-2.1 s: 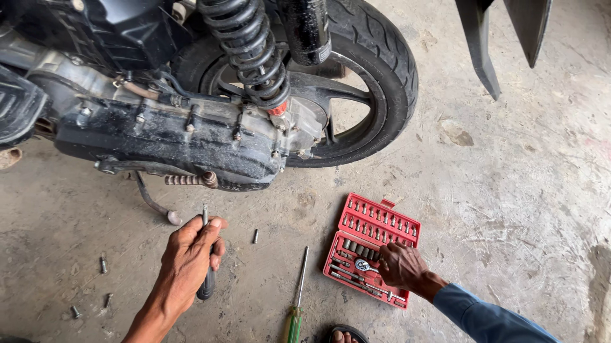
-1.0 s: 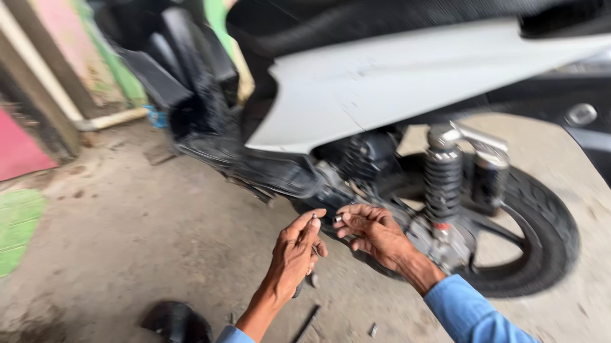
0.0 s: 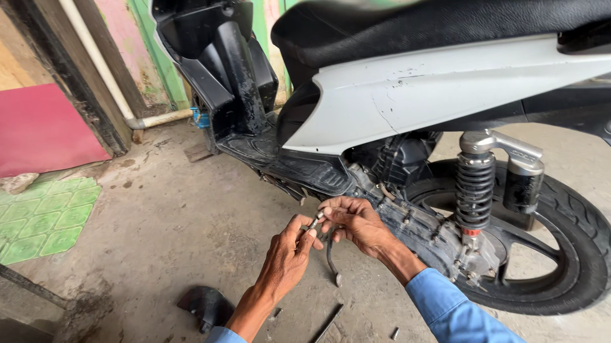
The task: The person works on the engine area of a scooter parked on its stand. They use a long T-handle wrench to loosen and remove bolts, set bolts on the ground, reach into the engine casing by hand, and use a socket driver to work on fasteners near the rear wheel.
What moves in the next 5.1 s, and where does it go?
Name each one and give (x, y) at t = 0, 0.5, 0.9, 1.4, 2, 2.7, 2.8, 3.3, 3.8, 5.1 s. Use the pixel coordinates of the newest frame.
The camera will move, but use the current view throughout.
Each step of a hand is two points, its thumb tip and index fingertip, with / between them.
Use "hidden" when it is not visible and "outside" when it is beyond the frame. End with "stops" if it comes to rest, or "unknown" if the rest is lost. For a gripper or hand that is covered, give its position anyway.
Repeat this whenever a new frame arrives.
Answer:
black-handled socket driver: (309, 229) (306, 237) (306, 241) (306, 238) (331, 221) (329, 222) (329, 222) (329, 219) (332, 218) (334, 221)
small chrome socket: (321, 216) (319, 226) (314, 232) (315, 209) (354, 195) stops
left hand: (312, 230)/(312, 229) (310, 238)/(308, 237) (308, 243)/(305, 242) (315, 220)/(311, 227) (331, 234)/(319, 226) (321, 229)/(321, 239) (320, 227)/(321, 241) (328, 231)/(318, 227) (329, 228)/(322, 232) (335, 229)/(322, 232)
right hand: (328, 210)/(322, 209) (322, 221)/(319, 223) (318, 227)/(316, 229) (306, 257)/(298, 254) (332, 220)/(330, 227) (335, 216)/(331, 225) (336, 215)/(330, 223) (330, 208)/(331, 224) (329, 208)/(327, 219) (334, 209)/(330, 219)

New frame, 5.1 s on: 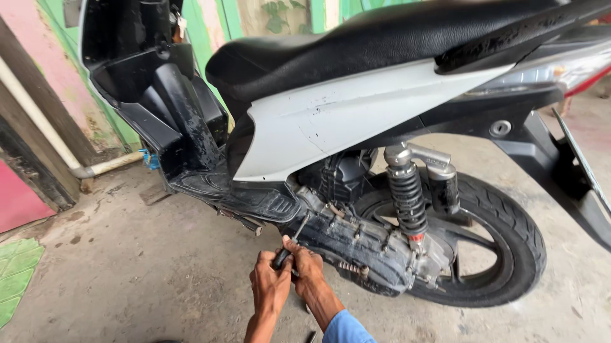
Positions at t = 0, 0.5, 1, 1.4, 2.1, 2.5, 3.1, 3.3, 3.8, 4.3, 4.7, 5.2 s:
left hand: (290, 256)/(279, 261) (274, 245)/(283, 266) (273, 246)/(285, 250) (278, 249)/(282, 261) (274, 248)/(283, 251) (275, 247)/(282, 262) (275, 249)/(281, 259) (283, 251)/(280, 259) (271, 246)/(283, 249) (282, 252)/(284, 264) (282, 254)/(275, 257) (272, 248)/(283, 267)
right hand: (286, 236)/(284, 246) (289, 236)/(288, 248) (294, 236)/(287, 248) (291, 235)/(285, 250) (293, 238)/(287, 250) (293, 233)/(292, 252) (292, 235)/(291, 250) (288, 235)/(289, 248) (292, 234)/(286, 246) (291, 239)/(277, 248) (284, 238)/(288, 250) (293, 233)/(285, 233)

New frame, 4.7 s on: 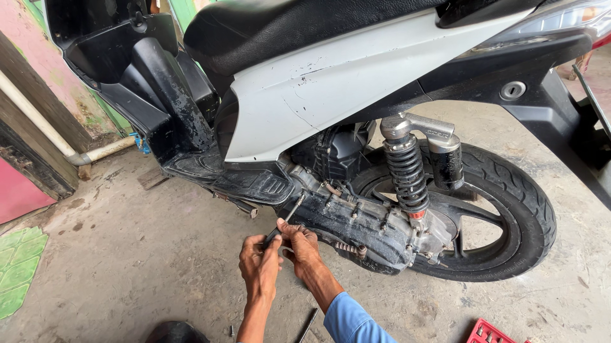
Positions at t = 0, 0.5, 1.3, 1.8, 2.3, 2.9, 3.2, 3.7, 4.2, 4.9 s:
black-handled socket driver: (280, 227) (283, 226) (282, 225) (276, 230) (266, 238) (249, 246) (241, 258) (240, 269) (239, 270) (304, 239)
small chrome socket: (301, 199) (301, 199) (300, 200) (299, 202) (289, 215) (273, 219) (263, 231) (262, 243) (263, 244) (326, 212)
left hand: (276, 235)/(270, 239) (266, 230)/(279, 248) (267, 231)/(277, 248) (276, 235)/(277, 248) (258, 242)/(263, 253) (242, 251)/(246, 260) (234, 262)/(239, 271) (232, 272)/(237, 281) (230, 274)/(235, 281) (294, 248)/(299, 254)
right hand: (279, 219)/(284, 230) (288, 213)/(280, 214) (289, 211)/(280, 213) (295, 212)/(299, 216) (300, 204)/(304, 197) (286, 227)/(291, 228) (281, 290)/(281, 289) (276, 320)/(277, 320) (268, 320)/(272, 316) (308, 236)/(296, 238)

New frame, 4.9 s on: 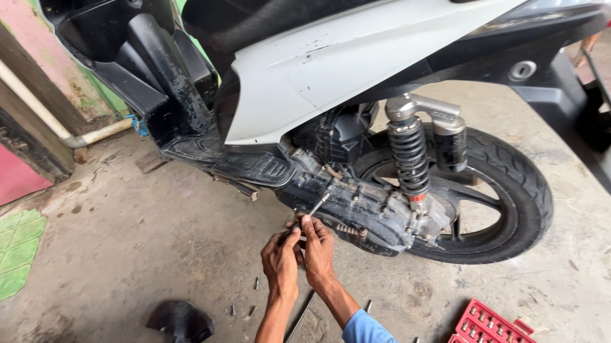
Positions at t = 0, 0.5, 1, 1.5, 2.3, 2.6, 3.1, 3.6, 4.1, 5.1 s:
left hand: (295, 230)/(299, 236) (310, 231)/(305, 228) (313, 233)/(304, 229) (292, 218)/(307, 248) (290, 218)/(306, 240) (295, 219)/(299, 239) (289, 218)/(303, 249) (297, 225)/(296, 241) (302, 227)/(298, 238) (300, 229)/(299, 243)
right hand: (309, 219)/(297, 220) (316, 213)/(304, 213) (321, 213)/(305, 208) (320, 210)/(306, 206) (315, 215)/(296, 215) (310, 210)/(298, 217) (314, 214)/(299, 218) (311, 208)/(308, 228) (308, 213)/(302, 228) (314, 213)/(295, 221)

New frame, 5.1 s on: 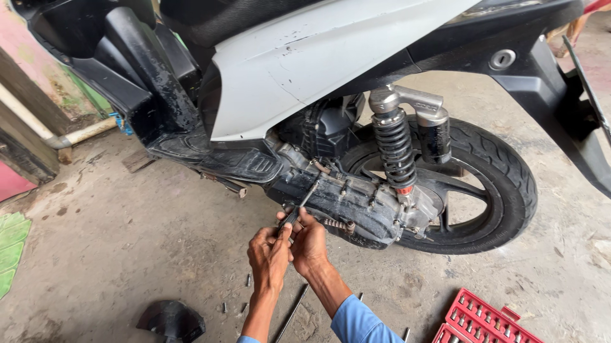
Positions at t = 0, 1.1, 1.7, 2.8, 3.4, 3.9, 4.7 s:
black-handled socket driver: (294, 214) (295, 217) (295, 218) (295, 215) (273, 217) stops
small chrome socket: (315, 186) (316, 185) (316, 186) (315, 187) (293, 185) (289, 182) (290, 189)
left hand: (288, 225)/(287, 239) (297, 221)/(290, 228) (294, 220)/(290, 232) (290, 220)/(295, 235) (261, 220)/(269, 235) (259, 217)/(270, 236) (262, 223)/(271, 242)
right hand: (302, 208)/(283, 216) (303, 207)/(296, 214) (304, 206)/(292, 217) (303, 207)/(288, 221) (324, 176)/(331, 180) (320, 184)/(325, 171) (319, 184)/(327, 179)

